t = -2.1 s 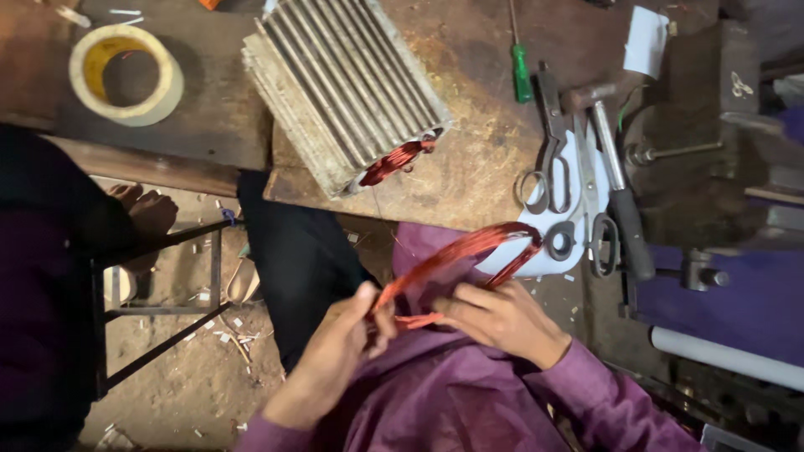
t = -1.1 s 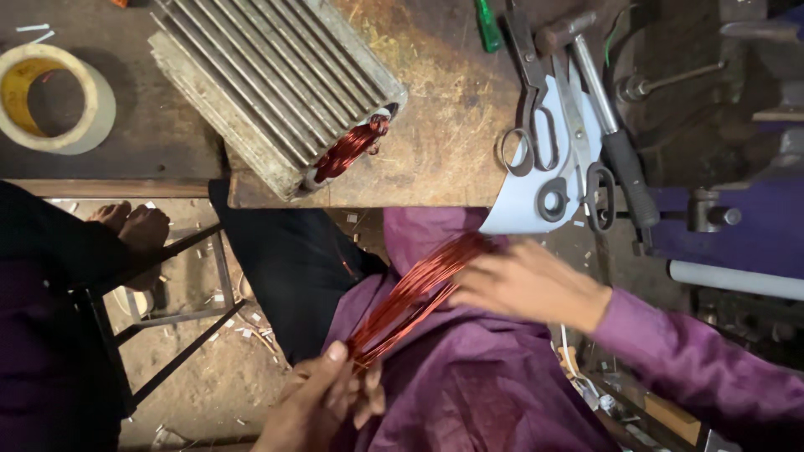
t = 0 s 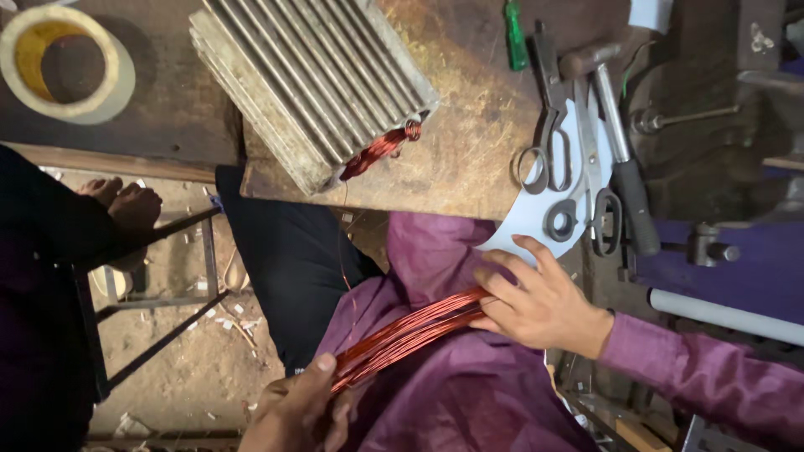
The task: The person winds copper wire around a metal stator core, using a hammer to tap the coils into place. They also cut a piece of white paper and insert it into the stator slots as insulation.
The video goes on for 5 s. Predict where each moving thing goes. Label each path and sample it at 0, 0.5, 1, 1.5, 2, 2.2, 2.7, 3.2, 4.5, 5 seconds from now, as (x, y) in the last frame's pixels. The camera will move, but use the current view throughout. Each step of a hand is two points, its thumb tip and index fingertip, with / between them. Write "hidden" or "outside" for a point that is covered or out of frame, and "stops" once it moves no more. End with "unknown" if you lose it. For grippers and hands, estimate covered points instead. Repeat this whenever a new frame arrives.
finned metal stator housing: (314, 82) (314, 82) (314, 82) (314, 82) (314, 82) (314, 82) (310, 71) (247, 114) (338, 112) (347, 125)
copper wire coil: (408, 336) (420, 317) (407, 288) (425, 284) (428, 291) (426, 295) (469, 201) (495, 181) hidden (514, 155)
left hand: (323, 359)/(327, 385) (382, 327)/(380, 351) (369, 307)/(368, 279) (402, 319)/(398, 300) (399, 320)/(379, 313) (397, 332)/(391, 309) outside (122, 96)/(152, 38) (215, 119)/(227, 106) (223, 133)/(210, 122)
right hand: (473, 324)/(492, 296) (454, 345)/(450, 322) (444, 318)/(455, 307) (433, 324)/(444, 315) (432, 335)/(444, 322) (437, 329)/(448, 314) (469, 234)/(450, 248) (494, 221)/(486, 216) (421, 175)/(418, 127) (417, 183)/(414, 136)

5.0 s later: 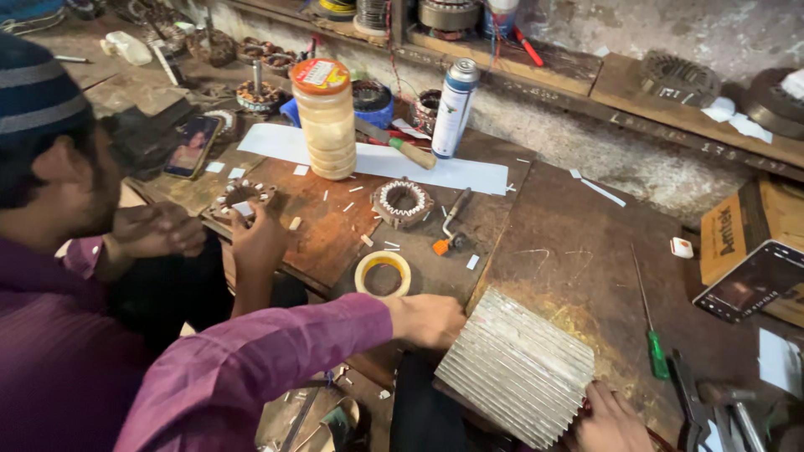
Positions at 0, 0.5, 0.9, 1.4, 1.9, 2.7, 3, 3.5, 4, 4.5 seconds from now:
finned metal stator housing: (515, 367) (514, 359) (481, 357) (444, 351) (406, 334) (403, 331) (402, 334) (404, 337) (399, 334) (388, 332)
copper wire coil: (660, 439) (654, 438) (601, 402) (584, 389) (581, 385) (573, 375) (583, 377) stops
left hand: (449, 345)/(444, 336) (451, 340)/(448, 332) (426, 335)/(425, 336) (423, 320)/(434, 326) (402, 336)/(408, 326) (408, 335)/(420, 327) (405, 335)/(416, 328) (410, 342)/(415, 338) (410, 335)/(419, 319) (398, 335)/(408, 311)
right hand: (564, 434)/(564, 393) (574, 428)/(571, 400) (602, 435)/(617, 430) (577, 408)/(586, 405) (565, 404)/(565, 386) (563, 402)/(562, 387) (567, 394)/(568, 377) (571, 400)/(572, 384) (568, 400)/(571, 386) (571, 394)/(573, 382)

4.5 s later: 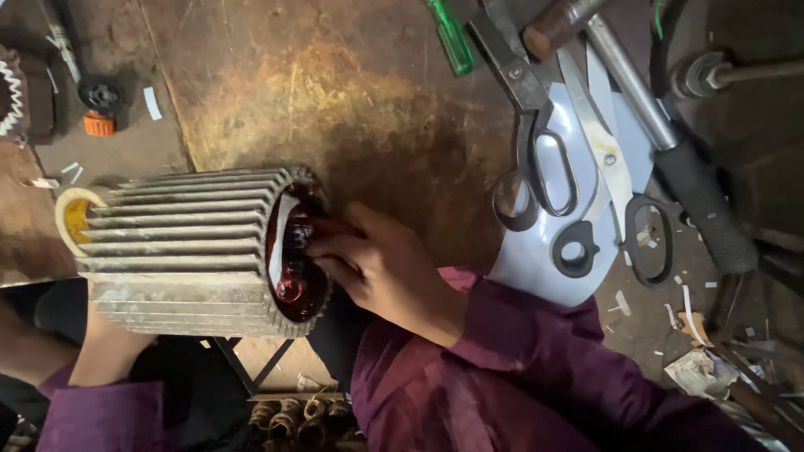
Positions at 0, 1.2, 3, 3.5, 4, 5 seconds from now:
finned metal stator housing: (199, 254) (214, 254) (197, 303) stops
copper wire coil: (327, 230) (324, 250) (322, 278) stops
silver scissors with black plastic handles: (609, 169) (609, 169) hidden hidden hidden (592, 313)
white insulation paper sheet: (565, 213) (565, 213) (565, 213) hidden hidden (488, 203)
left hand: (177, 288)/(158, 253) (174, 293)/(172, 263) (593, 251)/(618, 224) outside (264, 268)/(259, 247) (432, 303)/(442, 284)
right hand: (324, 266)/(316, 248) (332, 284)/(310, 265) (581, 201)/(620, 146) unknown

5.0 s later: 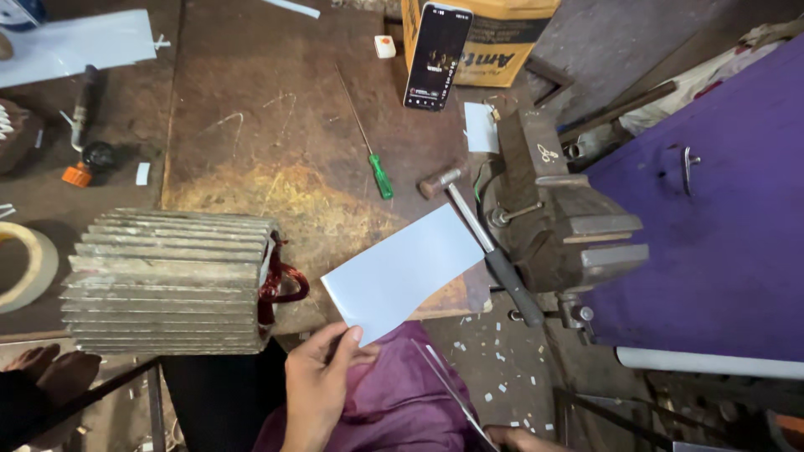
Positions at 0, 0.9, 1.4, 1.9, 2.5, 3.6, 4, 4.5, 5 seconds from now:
silver scissors with black plastic handles: (462, 404) (414, 383) (414, 384) (420, 387) (428, 321) (407, 242) stops
white insulation paper sheet: (402, 270) (416, 269) (417, 274) (420, 282) (411, 273) stops
narrow white paper strip: hidden hidden hidden hidden (348, 346) (361, 370) (359, 377) (356, 376) (286, 381)
left hand: (359, 332)/(365, 325) (370, 328)/(377, 328) (363, 322)/(368, 320) (354, 314)/(360, 315) (337, 335)/(342, 345) (350, 399)/(337, 359) (344, 390)/(338, 376) (327, 385)/(324, 377) (236, 380)/(242, 378)
right hand: (499, 450)/(486, 436) outside/(416, 425) outside/(426, 433) (411, 439)/(423, 418) (427, 397)/(441, 330) (357, 387)/(355, 363) (356, 385)/(357, 370) (355, 384)/(357, 373) (416, 316)/(417, 314)

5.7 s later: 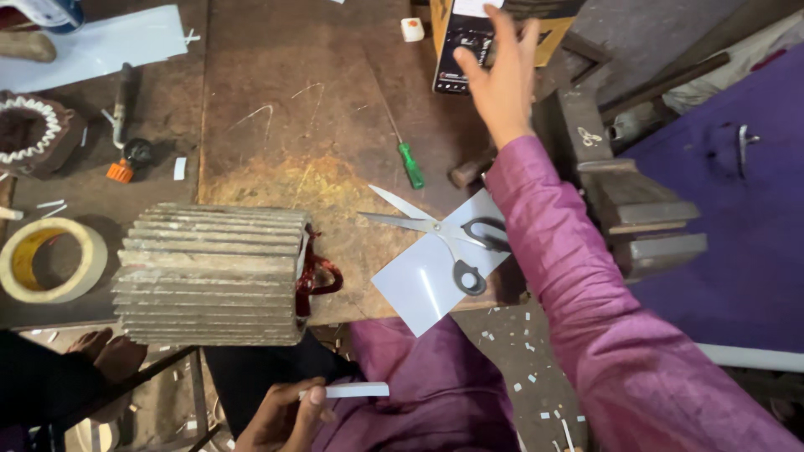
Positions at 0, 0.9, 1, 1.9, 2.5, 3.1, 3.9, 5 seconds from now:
finned metal stator housing: (214, 275) (214, 275) (214, 275) (214, 275) (208, 269) (180, 273) (169, 289) (186, 283)
copper wire coil: (324, 276) (324, 276) (324, 276) (324, 276) (328, 258) (322, 242) (316, 246) (335, 262)
narrow white paper strip: (349, 390) (356, 369) (354, 366) (376, 366) (307, 330) (264, 308) (259, 317) hidden
left hand: (319, 391)/(321, 384) (326, 373)/(326, 365) (331, 373)/(331, 365) (334, 380)/(332, 378) (103, 312)/(89, 305) (127, 292)/(130, 278) (123, 313)/(117, 292) (150, 310)/(153, 294)
right hand: (460, 54)/(492, 5) (390, 261)/(407, 268) (367, 365)/(364, 331) (356, 380)/(354, 366) (315, 297)/(322, 279) (310, 281)/(314, 271) (312, 284)/(310, 273) (333, 299)/(311, 280)

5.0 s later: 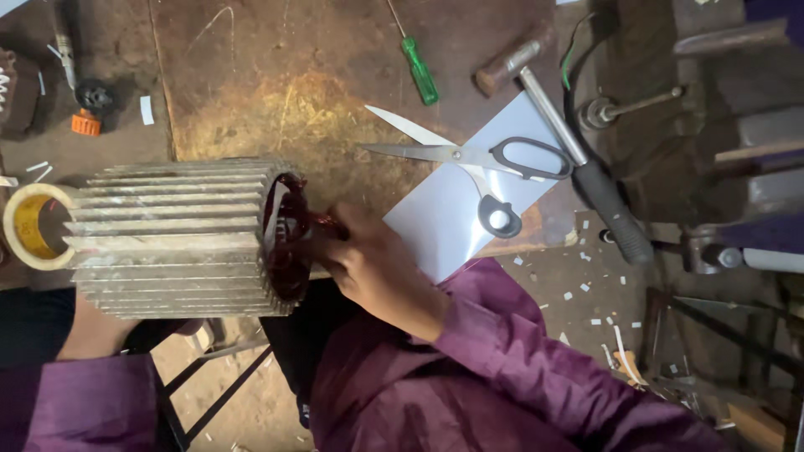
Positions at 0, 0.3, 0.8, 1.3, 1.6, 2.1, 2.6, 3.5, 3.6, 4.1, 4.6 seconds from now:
finned metal stator housing: (188, 239) (207, 239) (221, 228) (226, 221) (198, 235) (203, 234) (206, 237) (167, 219) (168, 222) (172, 226) (199, 229)
copper wire coil: (322, 226) (319, 235) (309, 232) (302, 230) (301, 230) (298, 234) (310, 230) (333, 239) (330, 242) (321, 245) (335, 252)
left hand: (164, 265)/(164, 248) (155, 257)/(158, 235) (176, 252)/(184, 229) (174, 239)/(180, 223) (163, 251)/(136, 218) (160, 261)/(145, 230) (157, 252)/(148, 227) (147, 247)/(140, 233) (144, 247)/(139, 231) (163, 246)/(137, 229) (173, 240)/(155, 223)
right hand: (332, 263)/(300, 246) (326, 267)/(307, 248) (333, 259)/(315, 247) (327, 256)/(315, 241) (323, 256)/(315, 240) (324, 253)/(317, 237) (329, 258)/(319, 238) (332, 256)/(349, 251) (330, 267)/(339, 244) (301, 248)/(304, 202) (311, 245)/(338, 225)

